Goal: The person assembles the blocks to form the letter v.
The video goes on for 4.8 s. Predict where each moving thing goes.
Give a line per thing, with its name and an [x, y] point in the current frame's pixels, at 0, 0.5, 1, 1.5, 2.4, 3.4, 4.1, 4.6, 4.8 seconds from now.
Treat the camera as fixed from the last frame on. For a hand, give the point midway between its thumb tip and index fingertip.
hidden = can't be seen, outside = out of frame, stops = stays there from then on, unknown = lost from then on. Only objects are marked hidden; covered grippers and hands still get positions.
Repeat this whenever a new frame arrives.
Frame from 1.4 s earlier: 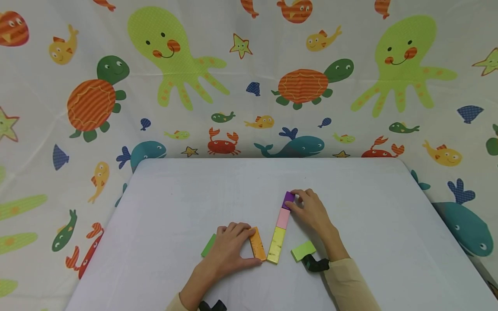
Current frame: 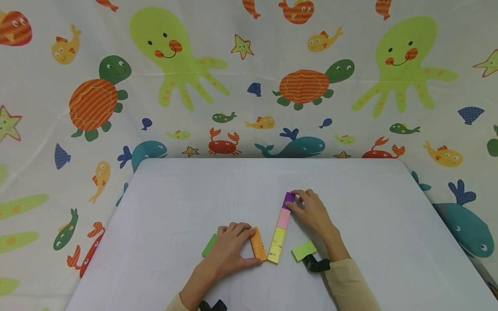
right hand: [286, 200] [286, 199] [288, 200] [291, 203] [295, 214] [296, 228] [296, 245] [298, 252] [298, 253]

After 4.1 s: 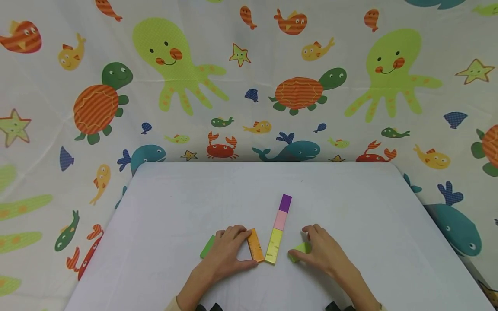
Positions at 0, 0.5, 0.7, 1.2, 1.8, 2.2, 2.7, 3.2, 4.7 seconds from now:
light green block: [300, 251] [300, 251] [300, 251] [300, 251] [299, 246] [300, 246] [297, 236] [281, 224] [260, 212]
right hand: [292, 245] [294, 252] [294, 253] [295, 254] [297, 248] [298, 249] [293, 237] [277, 226] [255, 214]

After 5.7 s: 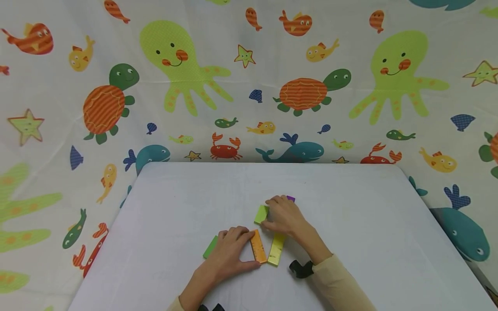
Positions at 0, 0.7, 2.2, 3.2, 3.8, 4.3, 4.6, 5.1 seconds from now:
left hand: [254, 250] [253, 249] [254, 247] [255, 224] [257, 216] stops
right hand: [260, 215] [274, 215] [278, 224] stops

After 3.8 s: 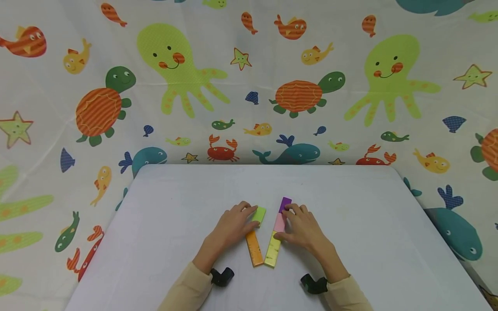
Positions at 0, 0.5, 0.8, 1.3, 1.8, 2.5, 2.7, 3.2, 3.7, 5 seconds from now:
light green block: [259, 215] [259, 215] [260, 216] [259, 215] [254, 215] [249, 217] stops
left hand: [254, 217] [257, 217] [258, 217] [256, 217] [251, 216] [245, 217] [244, 218] stops

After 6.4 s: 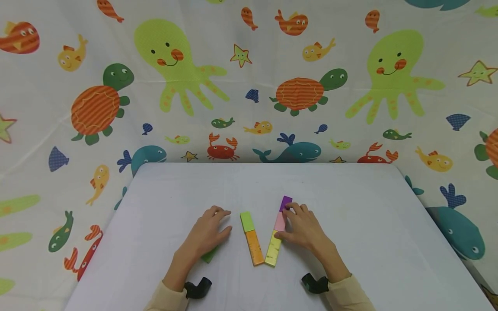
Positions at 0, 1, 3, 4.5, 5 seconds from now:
dark green block: [209, 255] [209, 255] [209, 250] [216, 234] [220, 231]
left hand: [226, 222] [215, 247] [205, 250] [211, 233] [215, 234]

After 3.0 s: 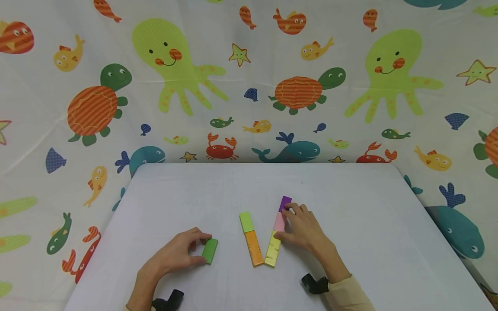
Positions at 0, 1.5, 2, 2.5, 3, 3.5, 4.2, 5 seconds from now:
dark green block: [209, 251] [216, 234] [220, 231] [223, 218] [228, 207] [233, 202] [236, 199] [240, 201]
left hand: [205, 251] [211, 233] [215, 234] [219, 222] [223, 210] [227, 203] [231, 200] [232, 200]

